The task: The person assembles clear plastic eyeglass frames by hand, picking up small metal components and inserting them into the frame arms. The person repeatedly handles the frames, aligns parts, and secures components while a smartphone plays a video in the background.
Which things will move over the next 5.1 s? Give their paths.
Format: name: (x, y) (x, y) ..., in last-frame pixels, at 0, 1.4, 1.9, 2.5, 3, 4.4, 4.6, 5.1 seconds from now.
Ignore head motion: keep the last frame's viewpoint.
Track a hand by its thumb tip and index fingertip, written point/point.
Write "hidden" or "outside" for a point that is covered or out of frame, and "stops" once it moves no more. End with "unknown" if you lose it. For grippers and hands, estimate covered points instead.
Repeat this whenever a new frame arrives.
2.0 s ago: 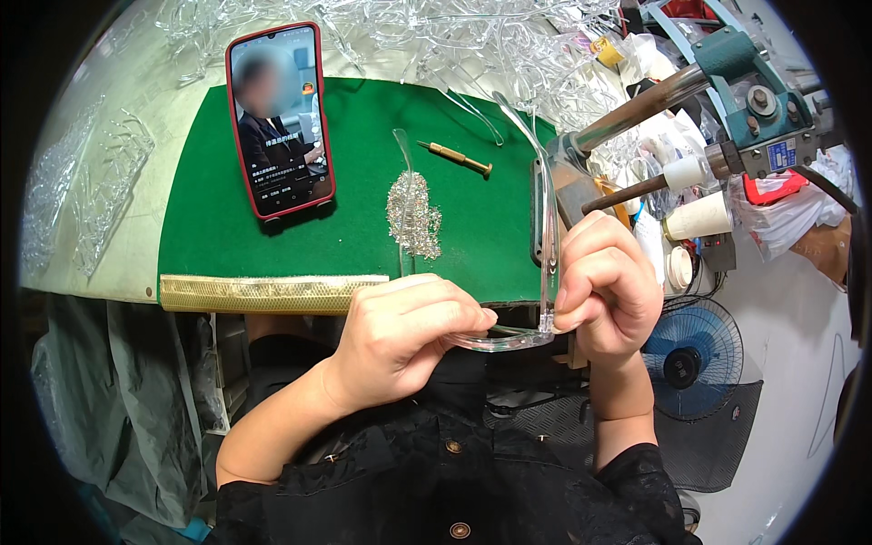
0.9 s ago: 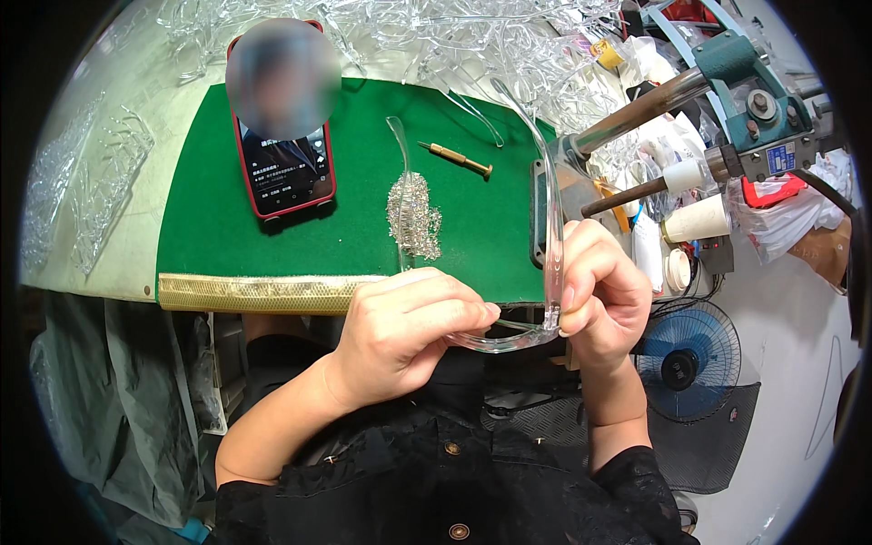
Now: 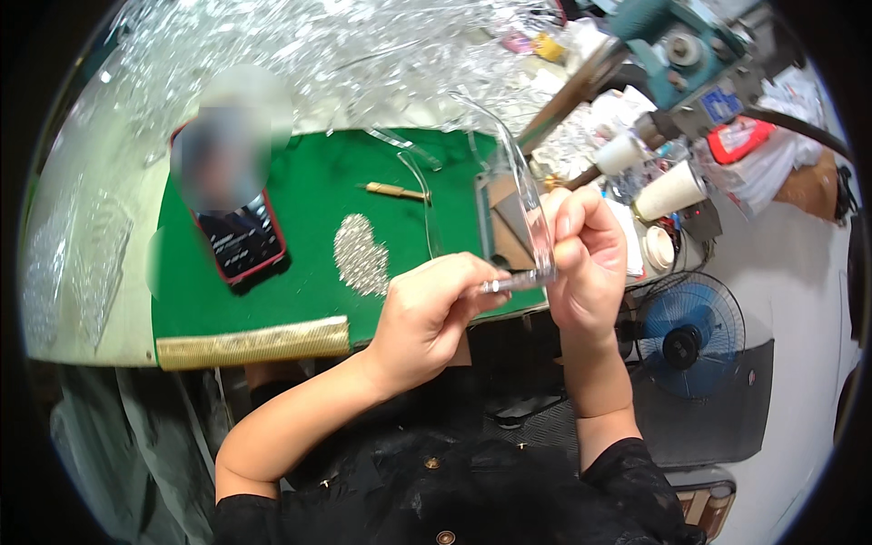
clear plastic eyeglass frame: (512, 278) (477, 216) (174, 427) (204, 408) (222, 399) (451, 341) stops
left hand: (485, 293)/(499, 284) (464, 247)/(488, 180) (122, 398)/(125, 335) (262, 414)/(248, 371) (266, 384)/(260, 361) (416, 347)/(437, 330) (418, 354)/(433, 338) (419, 355)/(434, 339)
right hand: (561, 253)/(562, 233) (587, 214)/(590, 179) (439, 323)/(408, 310) (415, 311)/(416, 300) (413, 301)/(420, 297) (452, 324)/(469, 301) (453, 329)/(467, 304) (453, 336)/(468, 303)

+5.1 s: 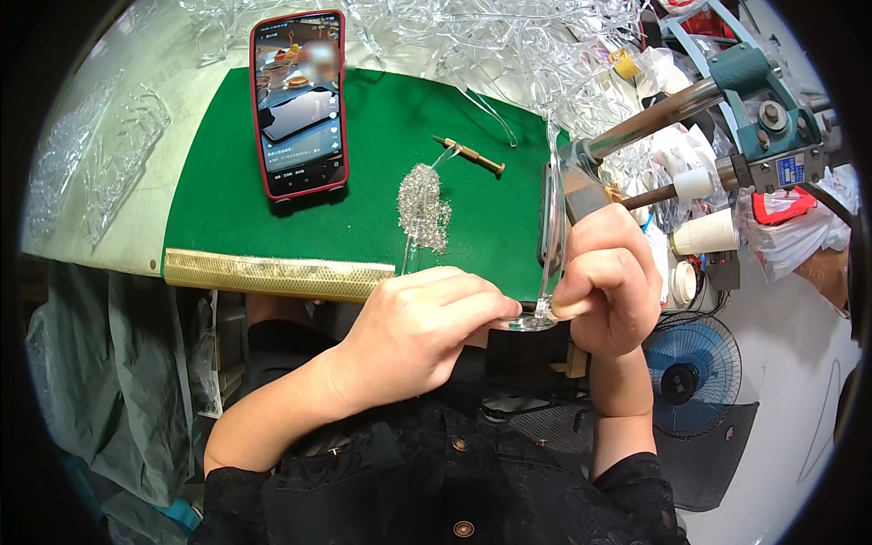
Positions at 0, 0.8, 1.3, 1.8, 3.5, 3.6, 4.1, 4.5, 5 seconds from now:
clear plastic eyeglass frame: (519, 317) (447, 247) (447, 241) (518, 305) (666, 213) (672, 213) (665, 192) (662, 191) (96, 303)
left hand: (472, 324)/(497, 309) (422, 261)/(437, 242) (418, 263)/(429, 237) (468, 311)/(499, 296) (646, 234)/(631, 225) (650, 233)/(635, 224) (658, 225)/(643, 216) (662, 221)/(644, 217) (88, 304)/(115, 296)
right hand: (531, 309)/(557, 277) (481, 261)/(475, 241) (446, 252)/(459, 244) (553, 294)/(568, 270) (697, 212)/(690, 205) (699, 211)/(692, 204) (834, 244)/(831, 207) (847, 296)/(841, 268) (654, 267)/(663, 258)

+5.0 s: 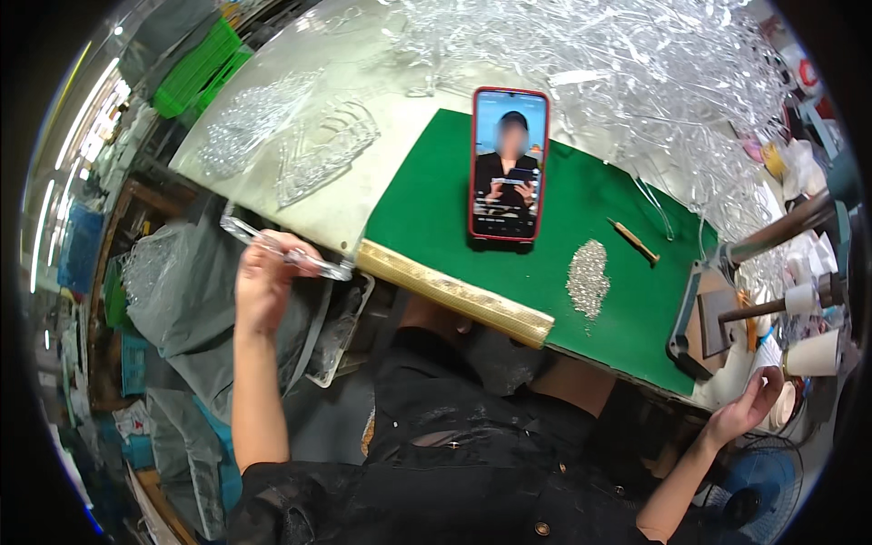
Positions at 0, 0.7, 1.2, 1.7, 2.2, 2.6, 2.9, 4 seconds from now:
stack of clear eyeglass frames: (327, 150) (326, 149) (332, 129) (281, 94) hidden hidden hidden hidden
tangled bunch of clear eyeglass frames: hidden hidden hidden hidden (439, 49) (396, 39) (401, 86) (409, 102)
left hand: (279, 251)/(306, 256) (300, 195)/(304, 159) (318, 144)/(339, 115) (257, 86)/(270, 85) (458, 39)/(433, 23) (378, 61)/(372, 46) (424, 148)/(428, 116) (403, 110)/(400, 99)
right hand: (761, 376)/(771, 368) (710, 352)/(713, 351) (694, 353)/(695, 347) (690, 359)/(692, 353) (679, 348)/(680, 337) (671, 344)/(672, 335) stops

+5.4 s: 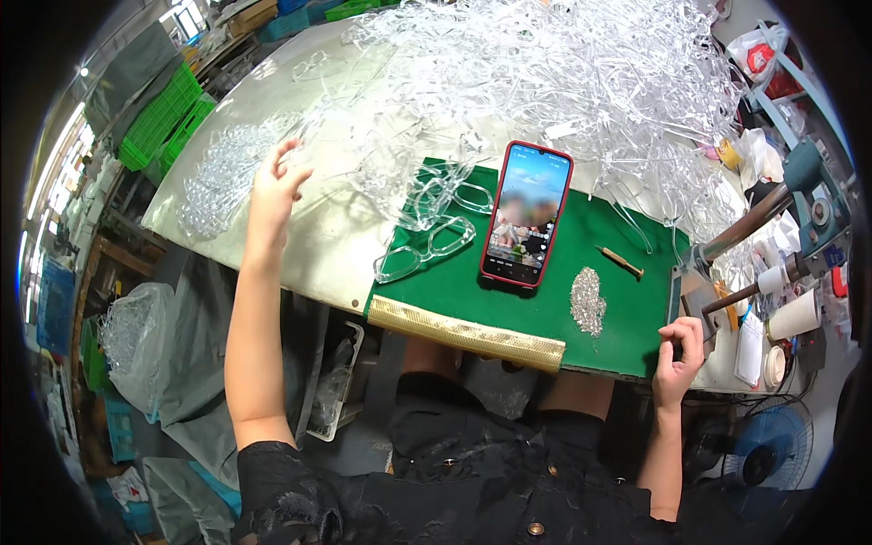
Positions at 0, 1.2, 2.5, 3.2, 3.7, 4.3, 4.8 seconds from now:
clear plastic eyeglass frame: hidden hidden (479, 342) (495, 346) (515, 345) (529, 358) (596, 378)
left hand: (313, 169)/(299, 141) (369, 185)/(376, 179) (474, 366)/(462, 263) (521, 375)/(521, 352) (518, 364)/(533, 329) (528, 362)/(539, 343) (580, 378)/(609, 359)
right hand: (666, 340)/(666, 334) (581, 368)/(573, 363) (627, 352)/(626, 339) (626, 355)/(628, 349) (613, 358)/(624, 353) (616, 349)/(623, 348) (627, 343)/(634, 345)

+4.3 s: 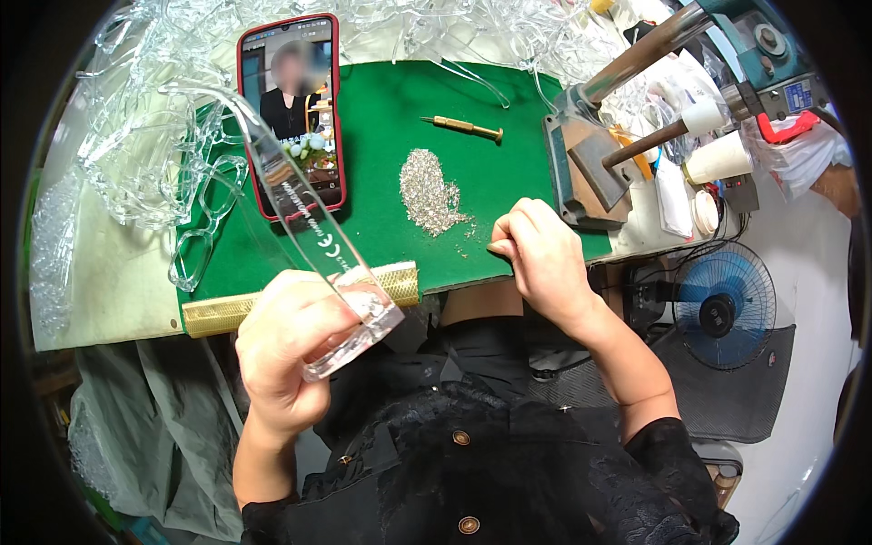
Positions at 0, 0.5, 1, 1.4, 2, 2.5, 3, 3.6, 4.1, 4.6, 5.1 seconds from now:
clear plastic eyeglass frame: (350, 327) (467, 319) (474, 320) (500, 310) (510, 316) (515, 318) (519, 313) (516, 312) (515, 314) (520, 325) (511, 303)
left hand: (355, 330)/(352, 302) (445, 319)/(474, 289) (442, 318)/(481, 291) (503, 330)/(519, 231) (512, 336)/(532, 231) (507, 327)/(529, 227) (518, 335)/(533, 215) (516, 338)/(538, 229) (524, 344)/(539, 229) (513, 338)/(555, 240) (516, 325)/(524, 215)
right hand: (498, 241)/(506, 238) (511, 230)/(520, 230) (509, 245)/(518, 244) (574, 270)/(588, 240) (540, 307)/(566, 273) (545, 312)/(567, 270) (553, 314)/(572, 271) (548, 308)/(570, 275) (548, 312)/(577, 269) (560, 316)/(591, 261) (547, 291)/(567, 263)

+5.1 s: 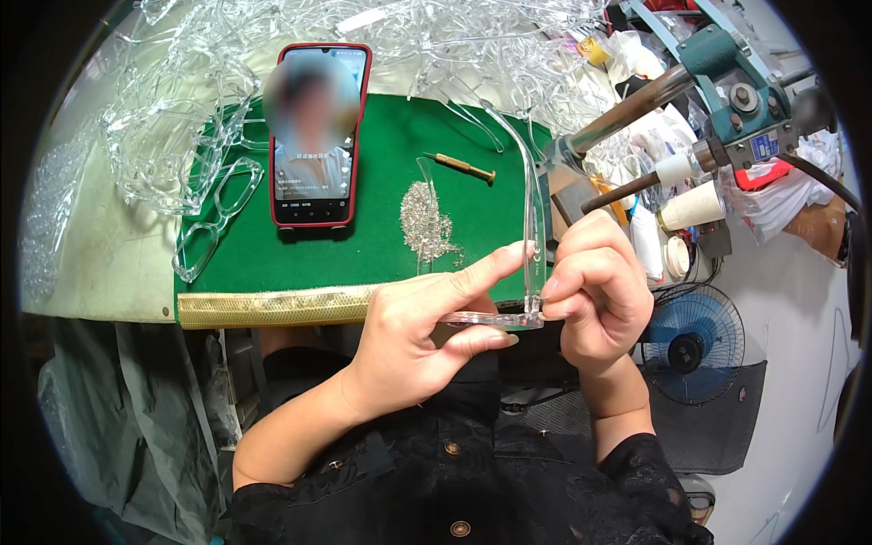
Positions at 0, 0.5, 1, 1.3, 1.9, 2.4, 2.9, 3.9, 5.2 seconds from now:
clear plastic eyeglass frame: (496, 317) (497, 321) (496, 326) (501, 330) (497, 329) (500, 326) (547, 252) (647, 187) (302, 373)
left hand: (497, 341)/(512, 245) (490, 332)/(513, 244) (491, 334)/(517, 246) (498, 343)/(523, 248) (504, 367)/(540, 255) (513, 370)/(547, 254) (544, 276)/(569, 184) (641, 205)/(640, 196) (324, 360)/(292, 311)
right hand: (528, 306)/(545, 284) (536, 296)/(543, 285) (530, 309)/(543, 290) (535, 326)/(552, 289) (551, 306)/(528, 288) (557, 321)/(537, 286) (583, 264)/(570, 224) (842, 223)/(839, 190) (493, 272)/(494, 268)

